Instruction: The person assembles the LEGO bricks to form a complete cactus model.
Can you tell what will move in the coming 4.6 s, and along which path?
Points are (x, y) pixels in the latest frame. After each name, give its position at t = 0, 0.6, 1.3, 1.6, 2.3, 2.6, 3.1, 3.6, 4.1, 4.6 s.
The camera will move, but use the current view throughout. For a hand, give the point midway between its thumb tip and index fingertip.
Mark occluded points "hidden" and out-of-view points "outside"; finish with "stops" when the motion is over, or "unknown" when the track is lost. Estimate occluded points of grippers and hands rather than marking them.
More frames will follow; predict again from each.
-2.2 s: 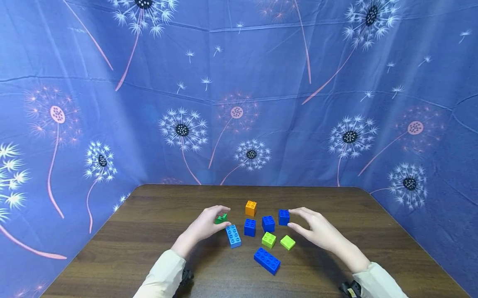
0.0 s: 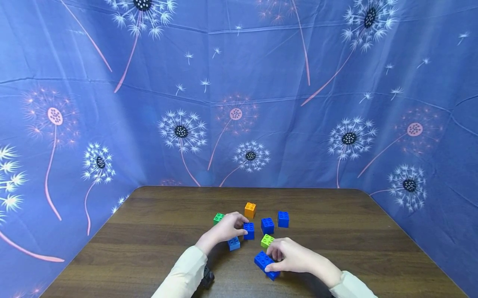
long dark blue brick: (267, 265) (268, 262) (271, 255) (272, 253) (276, 246) (280, 242) (279, 241) (274, 241) (267, 240) (261, 241)
small dark blue brick: (249, 231) (250, 232) (253, 238) (254, 240) (254, 245) (255, 247) (255, 249) (253, 250) stops
left hand: (252, 230) (253, 231) (257, 238) (258, 240) (258, 245) (258, 248) (258, 251) stops
right hand: (272, 267) (272, 266) (273, 257) (275, 254) (280, 249) (282, 245) (281, 244) (276, 243) (269, 241) (263, 242)

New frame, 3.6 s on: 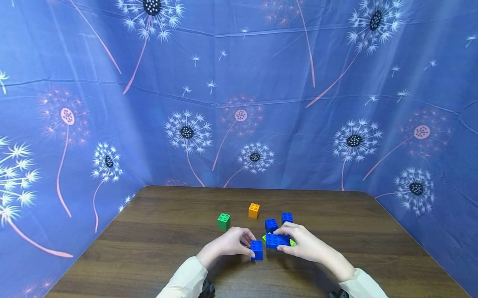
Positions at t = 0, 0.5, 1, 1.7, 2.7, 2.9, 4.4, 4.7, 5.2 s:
long dark blue brick: (278, 242) (271, 240) (265, 241) stops
right hand: (280, 244) (273, 241) (267, 243) (266, 244) (266, 245) (265, 245) (264, 246) stops

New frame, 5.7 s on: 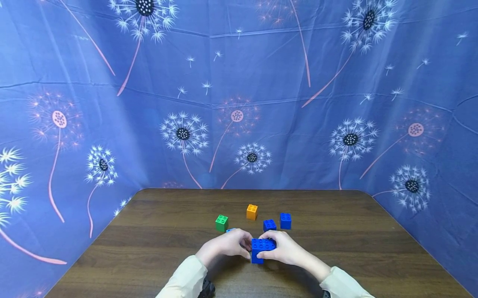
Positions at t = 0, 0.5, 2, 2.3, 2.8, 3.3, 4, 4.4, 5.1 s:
lime green square brick: hidden hidden (260, 235) (257, 235) (253, 233) (253, 234) (252, 235) (250, 231) (246, 227)
left hand: (257, 256) (259, 242) (260, 242) (257, 242) (256, 237) (255, 237) (255, 238) (253, 233) (248, 228)

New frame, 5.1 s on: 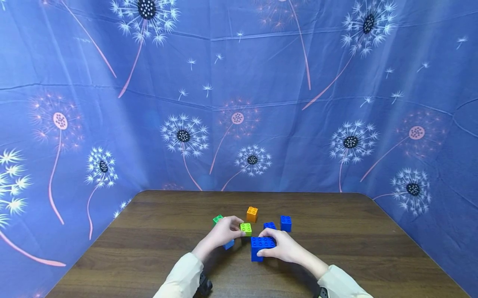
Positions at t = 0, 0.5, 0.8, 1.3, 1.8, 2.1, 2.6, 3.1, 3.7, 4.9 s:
lime green square brick: (246, 229) (247, 227) (249, 227) (255, 233) (257, 235) (257, 236) stops
left hand: (249, 230) (249, 228) (251, 228) (257, 234) (259, 237) (259, 238) stops

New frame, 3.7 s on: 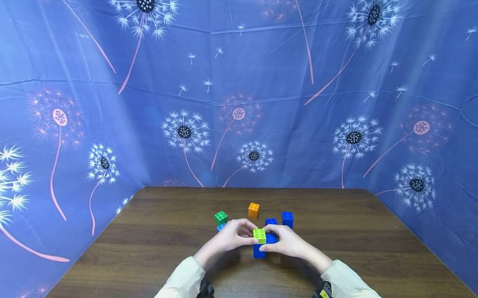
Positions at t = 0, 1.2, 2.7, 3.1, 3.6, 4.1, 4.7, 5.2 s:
long light blue brick: (221, 228) (221, 228) (221, 228) (221, 228) (235, 236) stops
left hand: (262, 239) (261, 239) (243, 225) (238, 224) (235, 224) (235, 228) (236, 234) (234, 237)

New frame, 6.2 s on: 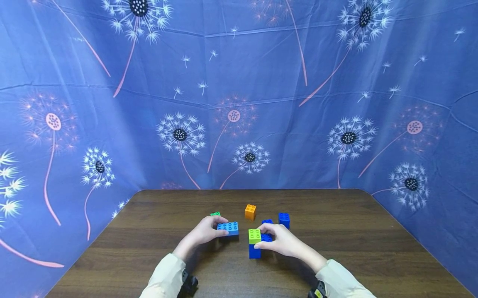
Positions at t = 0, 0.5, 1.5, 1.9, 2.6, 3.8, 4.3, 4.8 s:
long light blue brick: (228, 228) (228, 225) (231, 223) (235, 223) (241, 224) (247, 227) stops
left hand: (232, 230) (232, 227) (235, 224) (240, 224) (246, 226) (252, 228) stops

